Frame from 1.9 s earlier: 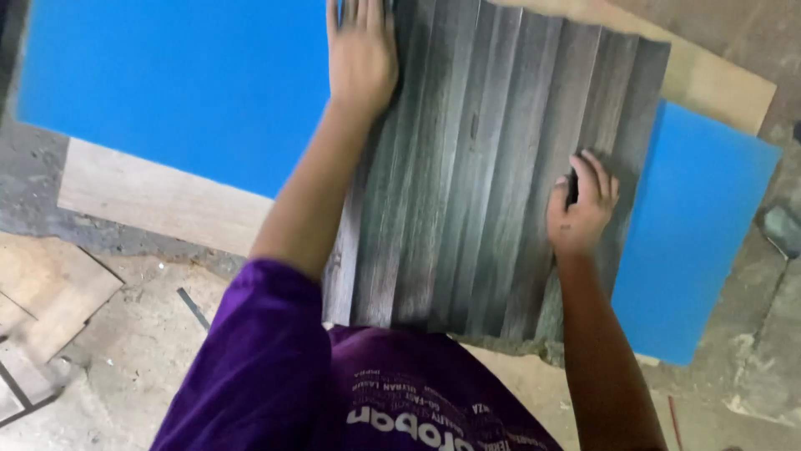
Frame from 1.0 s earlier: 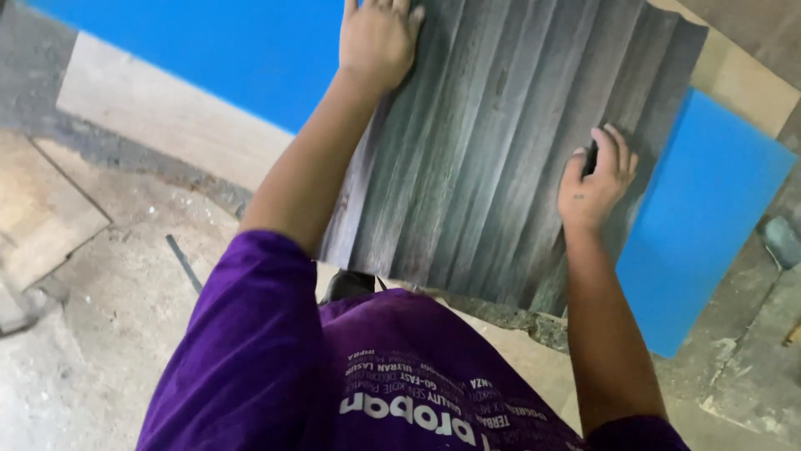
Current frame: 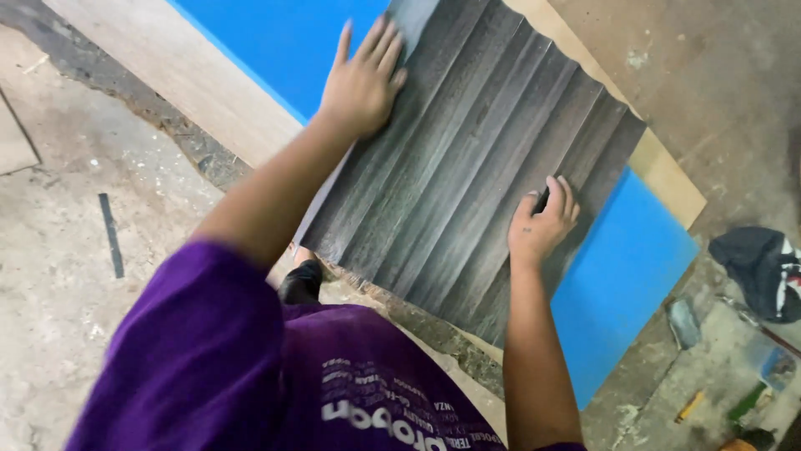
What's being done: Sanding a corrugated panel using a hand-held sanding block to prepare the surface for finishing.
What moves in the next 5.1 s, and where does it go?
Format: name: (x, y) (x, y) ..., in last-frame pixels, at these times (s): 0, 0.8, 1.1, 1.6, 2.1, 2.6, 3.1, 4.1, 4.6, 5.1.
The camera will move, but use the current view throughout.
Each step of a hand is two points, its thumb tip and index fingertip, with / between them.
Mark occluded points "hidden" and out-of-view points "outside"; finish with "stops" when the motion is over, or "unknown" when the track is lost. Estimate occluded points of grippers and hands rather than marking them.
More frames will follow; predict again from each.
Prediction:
dark gray folded sandpaper pad: (386, 45) (320, 181) (295, 233) (315, 194) (312, 190) (334, 158) (364, 107) (370, 107) (375, 103) (324, 194)
left hand: (408, 72)/(403, 34) (438, 63)/(439, 25) (293, 262)/(304, 226) (340, 223)/(322, 176) (353, 227)/(320, 171) (373, 197)/(340, 138) (371, 145)/(364, 103) (361, 142)/(374, 108) (375, 132)/(383, 99) unknown

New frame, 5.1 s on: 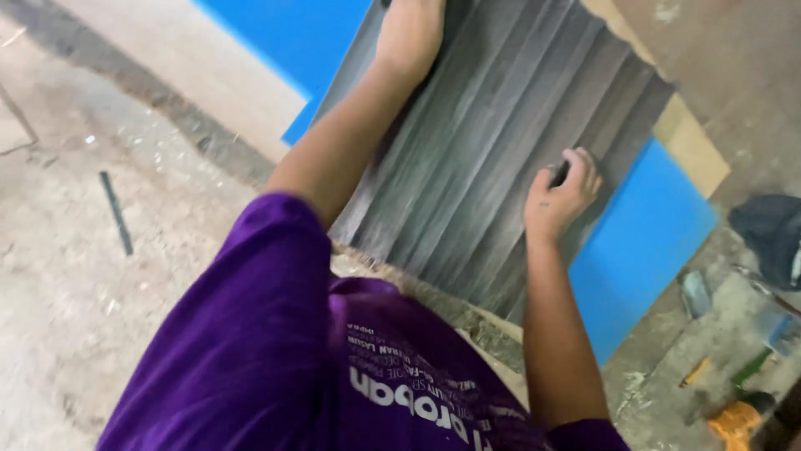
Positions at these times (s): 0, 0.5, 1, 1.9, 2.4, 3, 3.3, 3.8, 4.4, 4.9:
dark gray folded sandpaper pad: (322, 182) (260, 307) (316, 183) (299, 178) (290, 181) (296, 187) (291, 186) (330, 132) (250, 239) (278, 190)
right hand: (556, 169)/(568, 154) (415, 219)/(419, 186) (297, 216)/(288, 205) (293, 204)/(282, 199) (294, 214)/(285, 207) (287, 204)/(278, 197) (285, 207)/(280, 201) (297, 172)/(298, 171) (246, 265)/(241, 257) (344, 167)/(346, 147)

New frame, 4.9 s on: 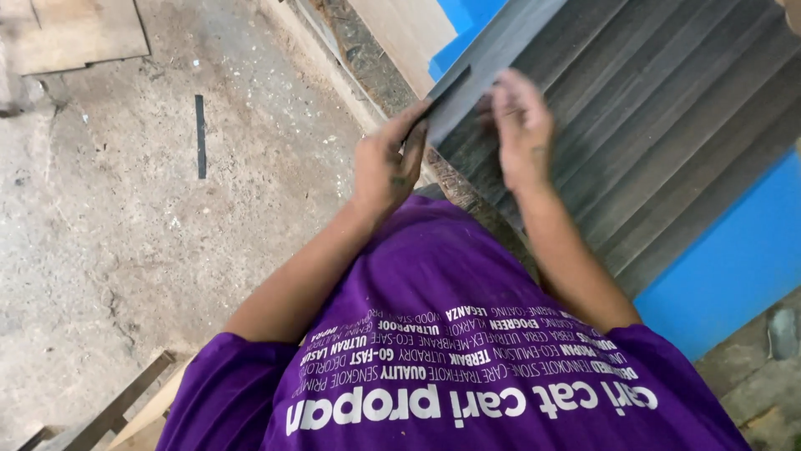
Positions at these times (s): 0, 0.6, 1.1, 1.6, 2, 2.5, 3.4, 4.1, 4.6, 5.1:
dark gray folded sandpaper pad: (438, 100) (440, 143) (484, 82) (447, 132) (439, 131) (426, 141) (433, 147) (433, 135) outside (538, 56)
left hand: (428, 138)/(435, 110) (433, 168)/(444, 122) (493, 112)/(492, 64) (462, 149)/(463, 103) (449, 150)/(457, 106) (431, 171)/(434, 128) (440, 169)/(437, 123) (437, 169)/(437, 122) (586, 9)/outside unknown
right hand: (501, 94)/(500, 80) (598, 102)/(599, 92) (597, 103)/(599, 93) (602, 103)/(595, 96) (601, 103)/(594, 96) (598, 103)/(593, 97) (597, 103)/(593, 98) (593, 102)/(593, 99) (604, 98)/(606, 94) (608, 98)/(606, 96)

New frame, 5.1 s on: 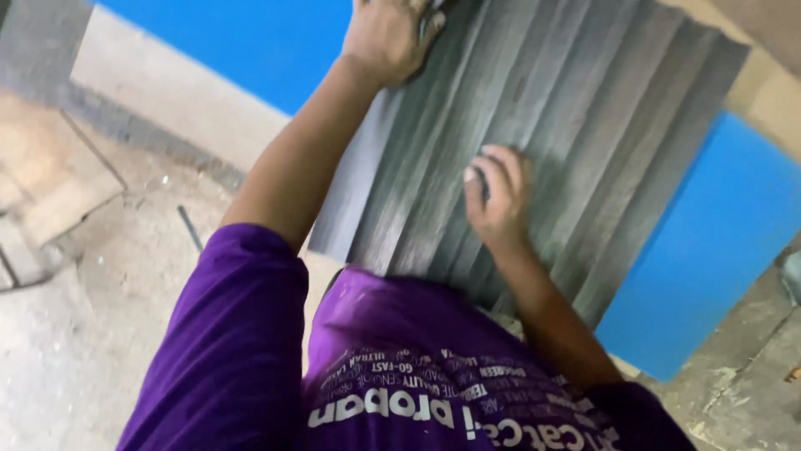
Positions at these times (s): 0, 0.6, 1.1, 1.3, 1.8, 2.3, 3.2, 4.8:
dark gray folded sandpaper pad: (394, 147) (379, 259) (390, 196) (425, 98) (447, 77) (463, 30) outside outside
right hand: (471, 172)/(475, 161) (466, 180)/(468, 173) (493, 207)/(499, 181) (494, 208)/(502, 183) (496, 206)/(506, 180) (504, 204)/(512, 185) (512, 207)/(518, 187) (515, 204)/(521, 185)

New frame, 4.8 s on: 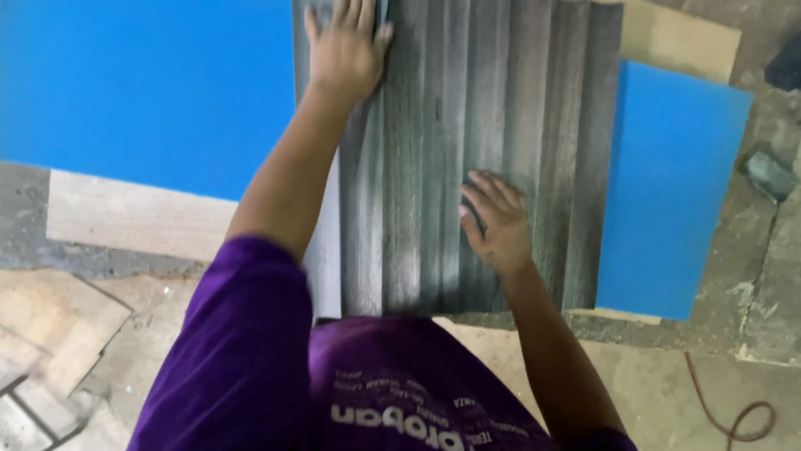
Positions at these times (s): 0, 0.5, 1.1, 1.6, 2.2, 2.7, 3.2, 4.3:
dark gray folded sandpaper pad: (355, 15) (368, 12) (361, 27) (363, 40) (367, 149) (363, 261) (359, 371) (355, 164)
left hand: (384, 48)/(369, 12) (394, 24)/outside (396, 52)/(375, 12) (392, 67)/(370, 28) (398, 176)/(374, 132) (403, 118)/(383, 80) (368, 392)/(367, 373) (303, 183)/(281, 152)
right hand: (460, 210)/(460, 192) (459, 212)/(460, 194) (461, 209)/(462, 191) (463, 207)/(465, 189) (458, 209)/(462, 186) (465, 209)/(466, 190) (423, 278)/(414, 239) (325, 187)/(338, 149)

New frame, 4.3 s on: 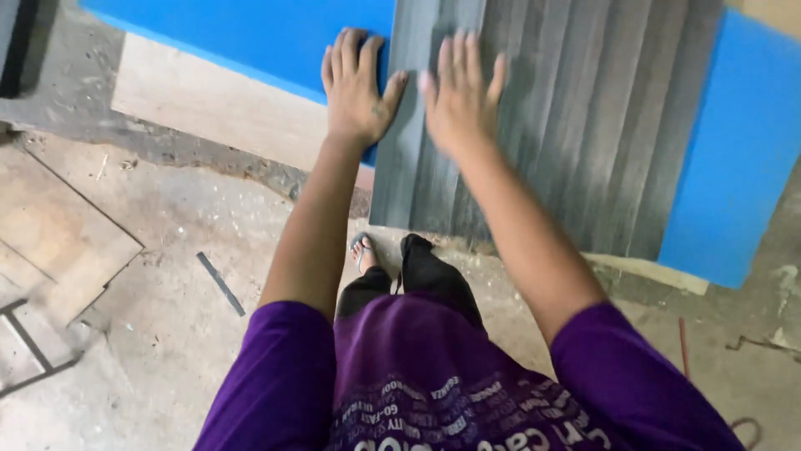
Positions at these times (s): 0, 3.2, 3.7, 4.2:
dark gray folded sandpaper pad: (458, 53) (421, 212) (440, 242) (448, 67)
right hand: (423, 74)/(441, 37) (395, 225)/(414, 187) (429, 262)/(432, 231) (412, 113)/(443, 76)

